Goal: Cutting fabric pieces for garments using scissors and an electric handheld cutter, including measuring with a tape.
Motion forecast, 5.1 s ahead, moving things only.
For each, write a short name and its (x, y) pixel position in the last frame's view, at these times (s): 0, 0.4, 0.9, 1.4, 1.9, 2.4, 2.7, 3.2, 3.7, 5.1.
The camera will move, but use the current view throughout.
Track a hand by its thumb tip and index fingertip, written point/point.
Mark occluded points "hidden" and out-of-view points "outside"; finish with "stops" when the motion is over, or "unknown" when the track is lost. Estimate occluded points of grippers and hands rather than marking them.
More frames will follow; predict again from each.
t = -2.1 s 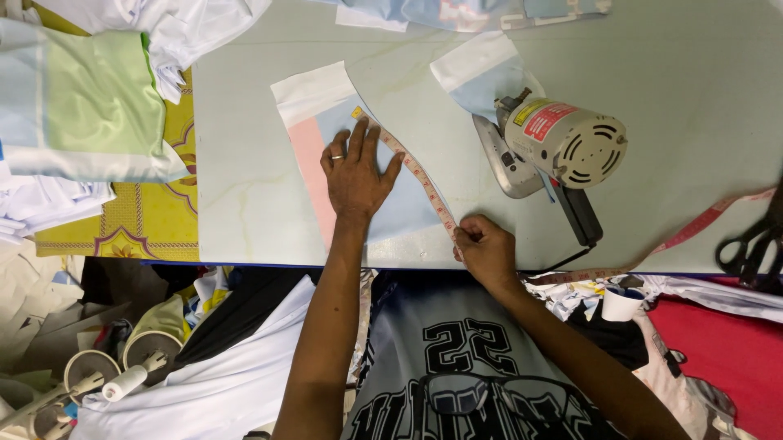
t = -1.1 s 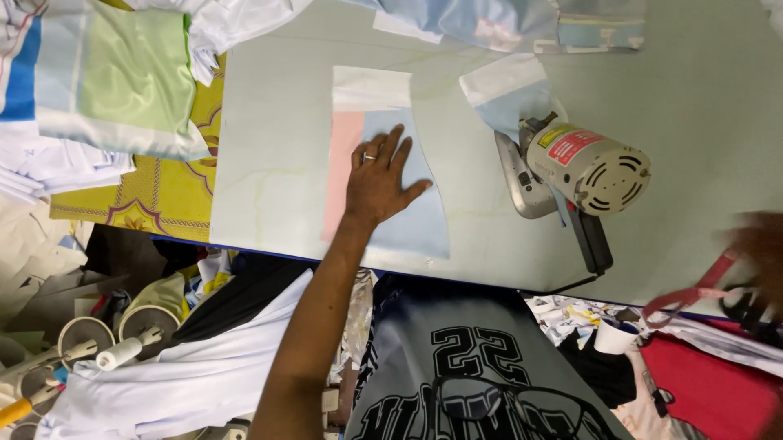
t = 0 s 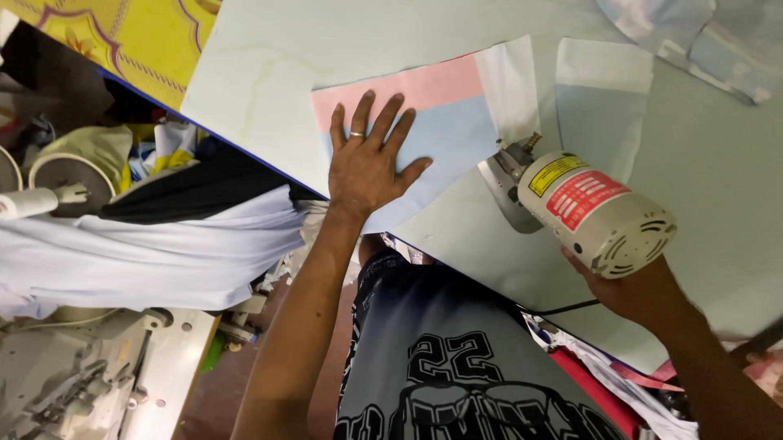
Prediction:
electric handheld fabric cutter: (581, 214) (593, 203) (582, 191) (573, 166) (555, 146) (552, 130) (545, 121) (534, 112) (532, 108) (511, 56)
pink and blue sleeve piece: (422, 141) (421, 140) (422, 138) (417, 131) (421, 130) (419, 130) (419, 129) (418, 131) (416, 129) (405, 128)
right hand: (564, 259)/(566, 223) (573, 247)/(582, 206) (564, 229)/(571, 185) (556, 213)/(562, 173) (538, 190)/(543, 155) (532, 177)/(541, 156) (527, 170)/(538, 162) (513, 158)/(514, 124) (517, 151)/(518, 154) (487, 108)/(483, 128)

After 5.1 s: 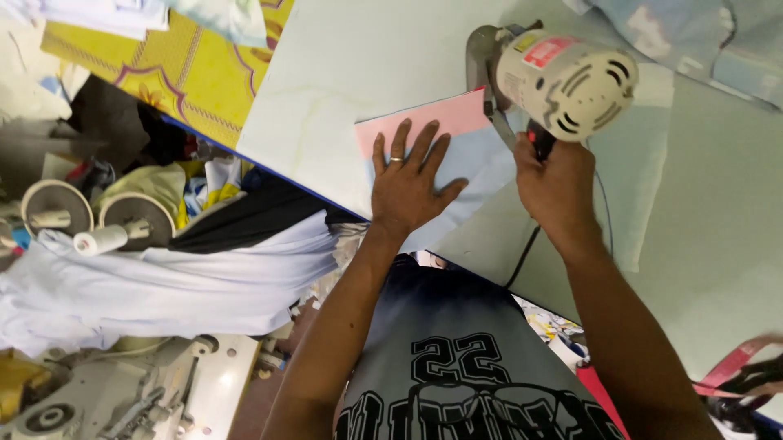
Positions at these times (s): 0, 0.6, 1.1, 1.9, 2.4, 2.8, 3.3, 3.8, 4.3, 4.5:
pink measuring tape: (732, 364) (732, 364) (732, 364) outside outside (667, 333) (454, 284) (413, 216) stops
electric handheld fabric cutter: (553, 86) (638, 136) stops
pink and blue sleeve piece: (447, 153) (424, 142) (426, 138) (425, 120) (442, 130) (447, 136) stops
blue and white fabric scrap: (636, 159) (676, 81) (673, 227) hidden hidden hidden hidden hidden hidden hidden
left hand: (464, 182)/(446, 135) (413, 158)/(408, 127) (420, 169)/(429, 138) (435, 154)/(432, 121) (494, 176)/(471, 127) (509, 236)/(510, 219) (433, 251)/(429, 214) (392, 134)/(378, 98) (394, 154)/(388, 132) (396, 154)/(387, 131)
right hand: (529, 131)/(526, 149) (673, 179)/(665, 165) (661, 270)/(655, 261) (759, 383)/(743, 376) outside unknown

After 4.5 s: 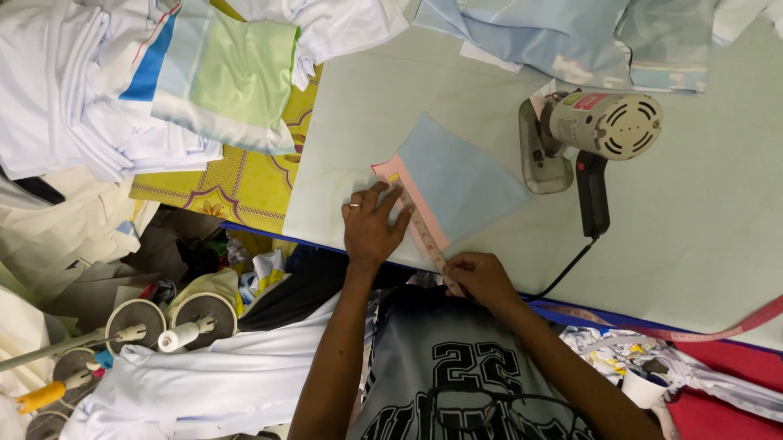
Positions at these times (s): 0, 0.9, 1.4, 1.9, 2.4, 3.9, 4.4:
pink measuring tape: (434, 251) (439, 251) (440, 250) (447, 249) (762, 279) outside outside
electric handheld fabric cutter: (592, 130) (592, 130) (592, 130) (592, 130) (592, 130) (408, 150) (304, 170)
pink and blue sleeve piece: (447, 186) (447, 186) (447, 186) (447, 186) (446, 170) (518, 147) (518, 156)
small white and pink offcut: (543, 94) (543, 94) (543, 94) (543, 94) (543, 94) (543, 94) (525, 132)
left hand: (411, 206)/(400, 189) (413, 205)/(400, 188) (413, 203)/(400, 185) (414, 204)/(398, 183) (471, 209)/(457, 181) (428, 177)/(379, 113) (315, 199)/(260, 140)
right hand: (444, 270)/(440, 269) (446, 267)/(441, 267) (445, 263)/(442, 266) (462, 267)/(456, 266) outside/(766, 255) (528, 200)/(533, 185) (540, 174)/(537, 176)

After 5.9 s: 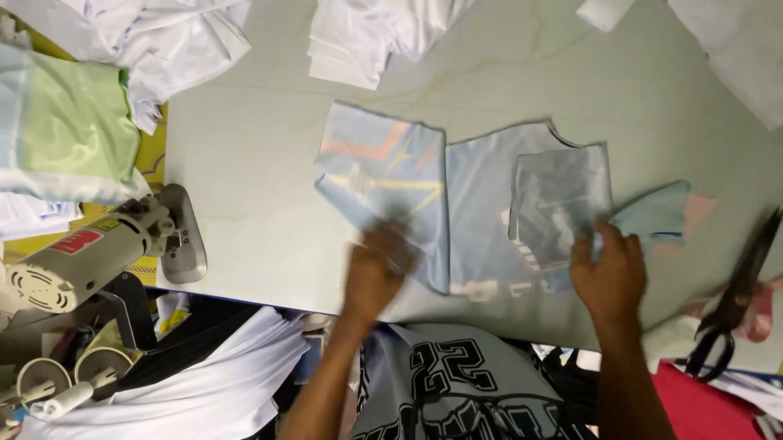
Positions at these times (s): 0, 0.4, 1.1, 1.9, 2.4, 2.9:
pink and blue sleeve piece: (663, 214) (556, 229) (399, 250) hidden hidden hidden
light blue printed jersey panel: (471, 208) (486, 224) (464, 223) (414, 237) (383, 240) (423, 234)
left hand: (414, 251)/(406, 224) (289, 226)/(273, 225) (238, 251)/(215, 246) (337, 262)/(330, 254) (340, 256)/(337, 251) (420, 254)/(388, 224)
right hand: (579, 237)/(593, 226) (684, 221)/(690, 227) (487, 273)/(481, 258) (481, 258)/(483, 238) (417, 271)/(414, 256) (465, 312)/(466, 294)

